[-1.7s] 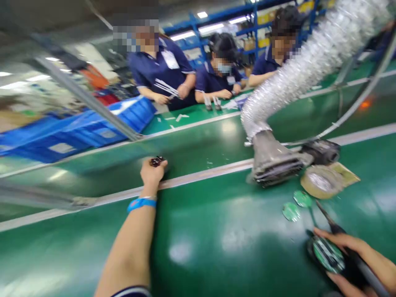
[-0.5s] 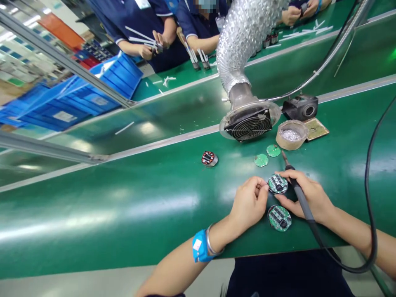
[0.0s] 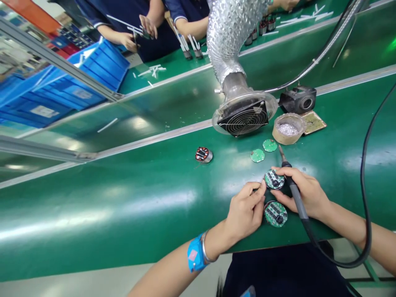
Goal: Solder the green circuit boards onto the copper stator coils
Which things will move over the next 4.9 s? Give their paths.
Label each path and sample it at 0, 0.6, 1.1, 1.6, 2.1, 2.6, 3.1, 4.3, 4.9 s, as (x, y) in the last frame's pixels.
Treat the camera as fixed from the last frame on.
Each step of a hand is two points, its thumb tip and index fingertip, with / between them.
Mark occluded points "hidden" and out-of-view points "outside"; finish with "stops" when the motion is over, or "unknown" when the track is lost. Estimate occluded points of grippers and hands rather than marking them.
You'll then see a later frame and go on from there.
soldering iron: (295, 191) (294, 192) (329, 191) (328, 173) (273, 171) (289, 188) (288, 196) (303, 174) (305, 195)
stator with green board and black connector: (274, 179) hidden (286, 203) (159, 103) (165, 102) (130, 111) stops
stator with green board and black connector: (275, 214) (275, 214) (281, 219) (177, 121) (174, 111) (140, 117) stops
copper stator coil: (203, 155) (203, 155) (203, 155) (203, 155) (203, 155) (229, 173) (271, 191) (272, 192) (275, 191)
round green circuit board: (270, 145) (270, 145) (270, 145) (270, 145) (270, 145) (270, 145) (270, 145) (285, 159) (283, 187)
left hand: (260, 198)/(269, 182) (265, 202)/(269, 175) (284, 236)/(295, 205) (194, 135)/(187, 124) (184, 120)/(169, 108) (235, 183)/(235, 162) (269, 208)/(260, 189) (252, 184)/(251, 183) (270, 205)/(266, 189)
right hand: (275, 189)/(276, 173) (276, 191)/(275, 172) (303, 187)/(305, 179) (308, 172)/(304, 163) (270, 175)/(262, 166) (279, 191)/(275, 182) (274, 199)/(271, 186) (289, 174)/(285, 167) (283, 199)/(284, 187)

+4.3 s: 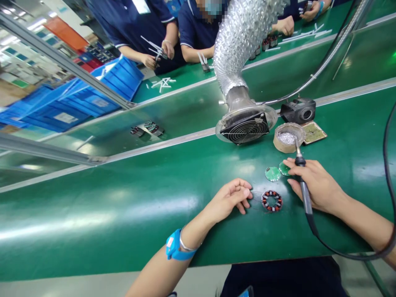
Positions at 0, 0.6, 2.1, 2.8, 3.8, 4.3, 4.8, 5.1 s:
soldering iron: (303, 183) (304, 205) (301, 205) (306, 210) (329, 264) (327, 264) (304, 216) (308, 214)
round green circuit board: (285, 167) (283, 196) (275, 201) (278, 197) (279, 195) (279, 195) (276, 198) (276, 197)
left hand: (252, 192)/(252, 191) (270, 214)/(266, 198) (270, 193)/(269, 195) (271, 205)/(272, 206) (271, 204)/(272, 207) (271, 203)/(273, 206) (267, 203)/(269, 199) (263, 213)/(265, 210)
right hand: (289, 183)/(285, 176) (282, 208)/(283, 195) (280, 192)/(272, 187) (288, 204)/(279, 195) (316, 247)/(296, 232) (318, 247)/(300, 236) (288, 205)/(277, 202) (288, 205)/(280, 200)

